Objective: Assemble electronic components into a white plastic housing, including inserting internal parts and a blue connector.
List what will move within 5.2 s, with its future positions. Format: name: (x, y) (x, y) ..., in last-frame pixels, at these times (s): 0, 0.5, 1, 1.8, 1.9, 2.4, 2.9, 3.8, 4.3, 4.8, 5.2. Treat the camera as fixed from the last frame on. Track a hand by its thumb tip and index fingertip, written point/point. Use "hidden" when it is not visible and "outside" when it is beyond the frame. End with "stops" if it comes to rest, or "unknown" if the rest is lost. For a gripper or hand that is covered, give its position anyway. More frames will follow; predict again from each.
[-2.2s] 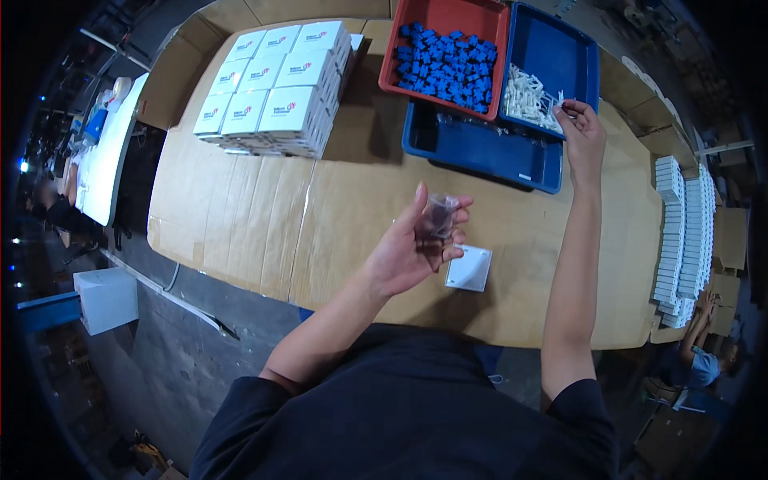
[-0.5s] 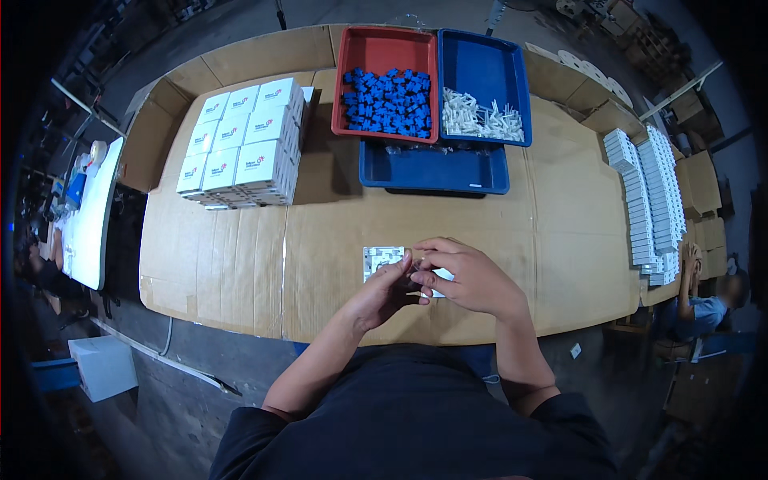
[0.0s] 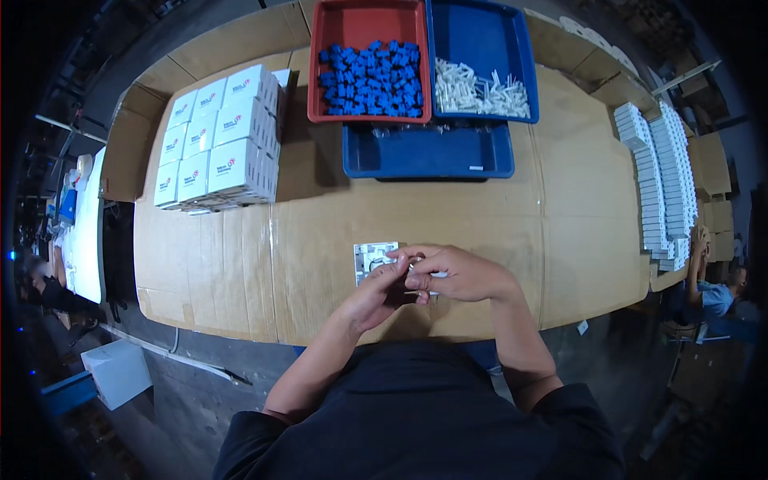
small clear plastic bag: (410, 271) (402, 266) (393, 261) (394, 247) (397, 253) (396, 262) (404, 259) (393, 261) (380, 246) (401, 249) (400, 261)
small thin screw: hidden hidden hidden (420, 218) (412, 232) hidden hidden hidden hidden hidden hidden
white plastic wall plug: hidden hidden hidden hidden hidden hidden hidden hidden (512, 103) (423, 229) hidden
left hand: (397, 251)/(423, 269) (391, 242)/(428, 255) (379, 235)/(420, 247) (378, 227)/(417, 230) (381, 229)/(419, 235) (385, 241)/(416, 252) (396, 234)/(421, 244) (376, 240)/(414, 248) (359, 233)/(399, 229) (382, 232)/(416, 234) (389, 240)/(418, 248)
right hand: (409, 279)/(400, 283) (496, 113)/(494, 108) (484, 94)/(485, 91) (429, 212)/(425, 202) (419, 229)/(416, 220) (409, 257)/(400, 256) (417, 247)/(408, 250) (494, 113)/(491, 106) (500, 102)/(500, 99) (434, 228)/(429, 219) (420, 246)/(410, 235)

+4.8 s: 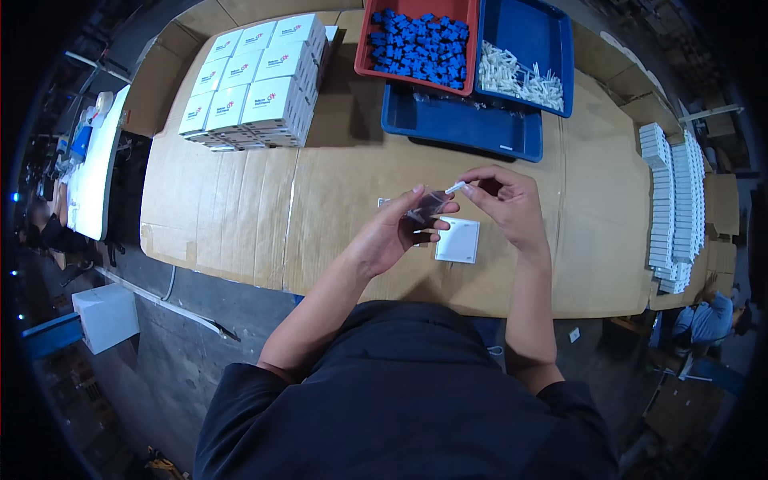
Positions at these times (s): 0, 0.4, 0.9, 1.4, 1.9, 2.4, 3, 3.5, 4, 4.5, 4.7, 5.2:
small clear plastic bag: (428, 206) (427, 217) (425, 215) (422, 212) (422, 219) (415, 214) (420, 193) (421, 203) (426, 200) (424, 203) (424, 197) (428, 196)
thin translucent sleeve: hidden hidden hidden hidden hidden (523, 66) (462, 168) (426, 193) hidden hidden hidden hidden
left hand: (413, 185)/(445, 195) (420, 193)/(445, 208) (417, 193)/(441, 209) (413, 196)/(438, 209) (407, 196)/(438, 204) (401, 197)/(432, 203) (400, 173)/(433, 176) (405, 184)/(433, 193) (408, 184)/(436, 191) (414, 188)/(437, 199) (422, 201)/(435, 209) (417, 193)/(421, 188)
right hand: (466, 189)/(462, 180) (449, 204)/(441, 193) (449, 202)/(434, 200) (434, 204)/(422, 213) (519, 83)/(525, 79) (536, 77)/(539, 74) (484, 171)/(485, 165) (434, 194)/(431, 185) (433, 191)/(430, 186) (437, 207)/(439, 201) (439, 204)/(444, 202) (435, 193)/(440, 167)

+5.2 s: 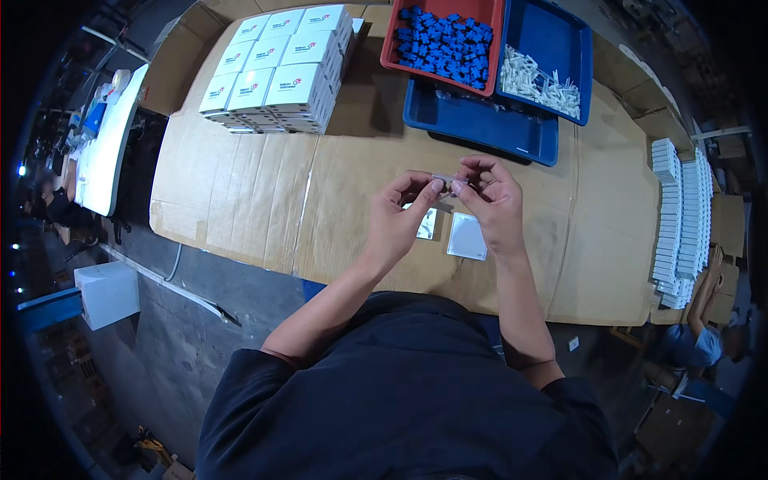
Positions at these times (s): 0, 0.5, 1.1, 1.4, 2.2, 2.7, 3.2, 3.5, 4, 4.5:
left hand: (435, 185)/(438, 182) (435, 183)/(438, 177) (440, 187)/(439, 182) (441, 194)/(440, 189) (428, 193)/(432, 191) (431, 195)/(432, 187) (434, 198)/(433, 175) (429, 196)/(426, 176) (428, 199)/(432, 185) (421, 194)/(423, 180)
right hand: (453, 187)/(459, 162) (453, 187)/(451, 178) (455, 189)/(454, 185) (452, 194)/(450, 188) (462, 208)/(460, 191) (446, 209)/(452, 185) (448, 198)/(448, 184) (447, 196)/(446, 192) (444, 200)/(442, 195) (447, 201)/(454, 178)

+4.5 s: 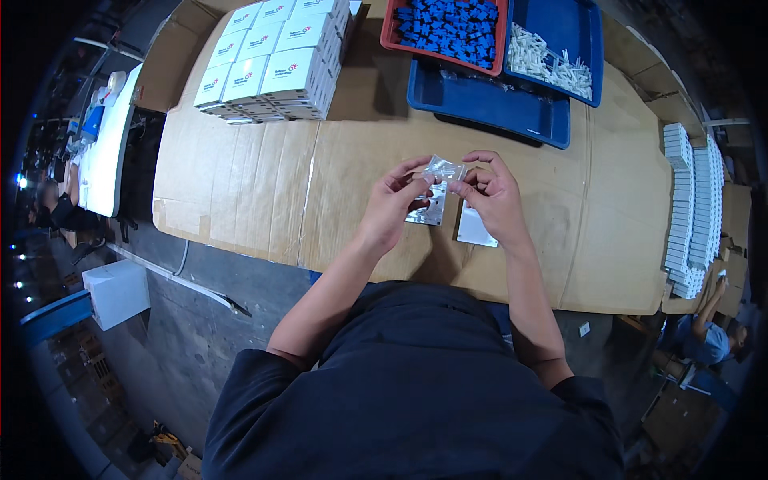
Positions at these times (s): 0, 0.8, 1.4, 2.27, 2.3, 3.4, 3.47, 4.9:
small clear plastic bag: (443, 172) (426, 180) (428, 190) (424, 205) stops
left hand: (428, 178)/(430, 163) (414, 186)/(414, 172) (414, 192)/(416, 185) (406, 209)/(410, 201) (407, 208)/(410, 201) (401, 230)/(414, 209) (403, 230)/(415, 208) (421, 230)/(414, 209)
right hand: (456, 185)/(462, 161) (443, 187)/(439, 168) (442, 196)/(439, 180) (438, 207)/(440, 200) (438, 207)/(440, 200) (434, 218)/(433, 211) (434, 219)/(433, 212) (473, 9)/(479, 3)

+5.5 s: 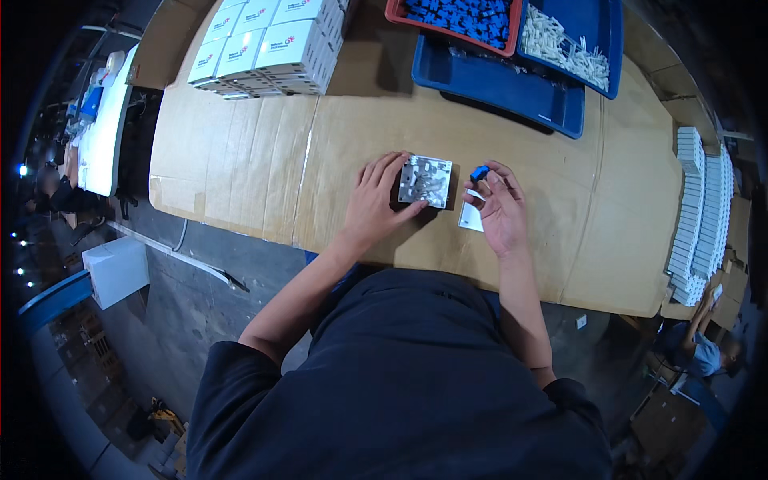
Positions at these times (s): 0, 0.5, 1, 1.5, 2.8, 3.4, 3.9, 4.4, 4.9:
small clear plastic bag: (425, 184) (425, 184) (425, 184) (425, 184) (421, 174) (405, 174) (417, 180) (444, 186) (439, 181)
white plastic housing base: (425, 181) (424, 185) (420, 184) (414, 180) (422, 171) (402, 179) (414, 184) (441, 190) (437, 187)
white square housing lid: (473, 214) (473, 214) (473, 214) (473, 214) (484, 212) (490, 206) (488, 188) (440, 161) (419, 175)
blue connector: (480, 173) (464, 172) (433, 161) (419, 166) (416, 148) (424, 183) (441, 203) (466, 210) (466, 208)
left hand: (423, 203)/(406, 155) (424, 206)/(407, 157) (425, 206)/(407, 156) (427, 211)/(404, 155) (426, 204)/(402, 152) (381, 168)/(384, 138) (382, 152)/(437, 151) (403, 152)/(456, 158) (402, 152)/(454, 154)
right hand: (492, 176)/(486, 163) (482, 176)/(472, 160) (434, 165)/(434, 147) (419, 176)/(418, 156) (485, 238)/(489, 207) (503, 191)/(513, 171) (502, 183)/(492, 148) (468, 166)/(448, 137) (440, 177)/(431, 148)

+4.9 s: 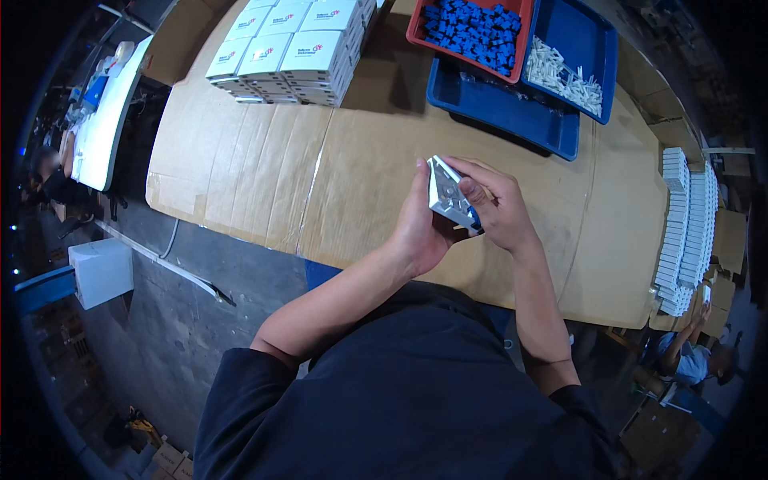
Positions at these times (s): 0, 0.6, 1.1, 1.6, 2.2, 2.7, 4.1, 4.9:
small clear plastic bag: (449, 192) (455, 192) (462, 200) (461, 204) hidden hidden hidden hidden
white plastic housing base: (451, 196) (456, 196) (462, 204) (462, 207) (460, 185) (464, 179) (489, 198) (482, 203)
white square housing lid: (452, 174) (456, 182) (451, 184) (452, 188) (476, 186) (487, 180) (561, 208) (546, 217)
left hand: (417, 162)/(463, 168) (429, 166)/(469, 173) (437, 171)/(473, 180) (437, 173)/(472, 181) (461, 169)/(474, 168) (468, 190)/(475, 179) (475, 221)/(477, 181) (470, 221)/(472, 192)
right hand: (457, 185)/(446, 160) (461, 176)/(447, 167) (462, 176)/(449, 174) (462, 188)/(449, 174) (475, 184)/(478, 148) (487, 200)/(476, 182) (489, 220)/(496, 186) (476, 223)/(485, 193)

